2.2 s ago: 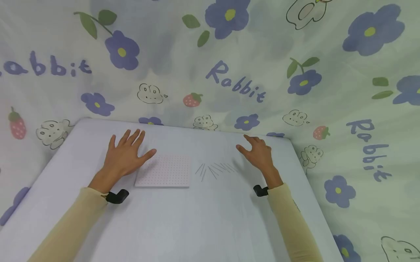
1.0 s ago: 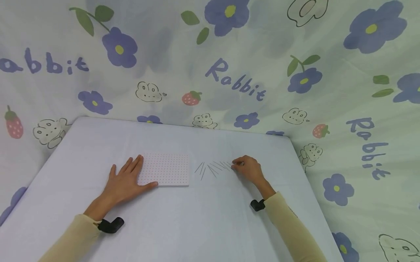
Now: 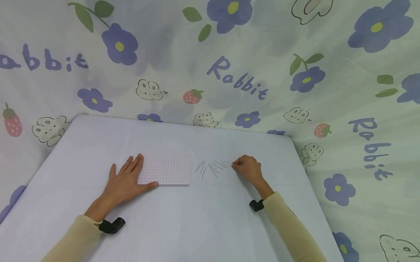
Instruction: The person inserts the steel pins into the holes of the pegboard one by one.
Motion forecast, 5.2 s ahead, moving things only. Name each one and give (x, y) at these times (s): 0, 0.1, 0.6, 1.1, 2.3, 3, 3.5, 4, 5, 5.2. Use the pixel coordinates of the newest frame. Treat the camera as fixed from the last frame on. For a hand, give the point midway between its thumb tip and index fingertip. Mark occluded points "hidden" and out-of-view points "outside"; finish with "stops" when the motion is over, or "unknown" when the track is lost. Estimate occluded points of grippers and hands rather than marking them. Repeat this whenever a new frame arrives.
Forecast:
steel pin: (232, 164) (232, 165) (232, 164) (232, 164) (229, 156) (216, 150) (199, 149) (185, 150) (168, 153) (167, 153)
right hand: (226, 166) (226, 166) (226, 167) (226, 167) (224, 157) (211, 151) (194, 150) (179, 152) (162, 156) (160, 156)

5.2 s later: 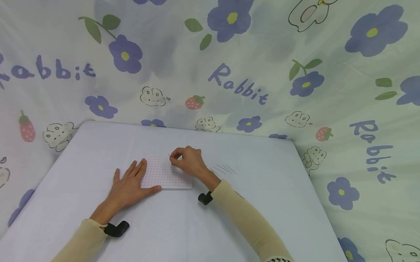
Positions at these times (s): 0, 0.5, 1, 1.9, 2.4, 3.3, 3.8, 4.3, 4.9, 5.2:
steel pin: (170, 157) (166, 160) (163, 163) stops
right hand: (163, 160) (159, 161) (155, 162) (153, 164) (153, 164) (175, 161) (208, 159) (223, 163) (224, 169) (224, 169)

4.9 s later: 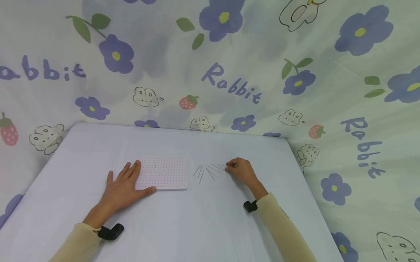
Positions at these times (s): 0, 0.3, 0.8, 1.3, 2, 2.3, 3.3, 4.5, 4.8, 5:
steel pin: (226, 168) (226, 168) (225, 167) (225, 168) (225, 168) (225, 168) (225, 167) (191, 157) (181, 156) (175, 156)
right hand: (219, 168) (219, 169) (219, 169) (219, 169) (219, 170) (219, 170) (220, 169) (186, 159) (175, 159) (169, 159)

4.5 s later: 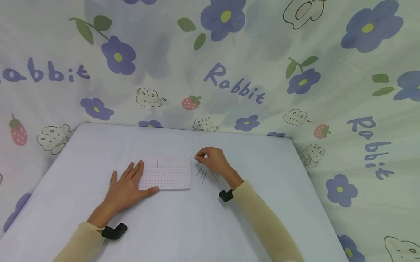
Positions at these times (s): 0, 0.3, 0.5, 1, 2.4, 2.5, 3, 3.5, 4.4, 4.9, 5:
steel pin: (194, 157) (184, 157) (178, 157) (171, 158) (161, 163) stops
right hand: (188, 159) (178, 159) (171, 160) (164, 162) (153, 164) (153, 164) (153, 166) (154, 166) (208, 166) (220, 171) (219, 171)

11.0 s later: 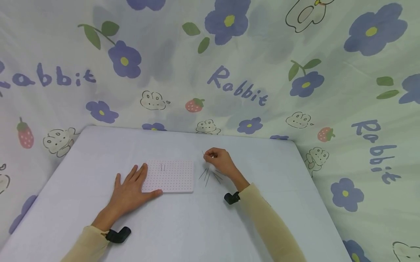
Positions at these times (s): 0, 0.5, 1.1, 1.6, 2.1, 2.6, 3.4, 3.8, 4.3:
steel pin: (203, 156) (197, 159) (178, 160) (165, 159) (162, 159) stops
right hand: (197, 158) (189, 159) (171, 159) (158, 160) (154, 159) stops

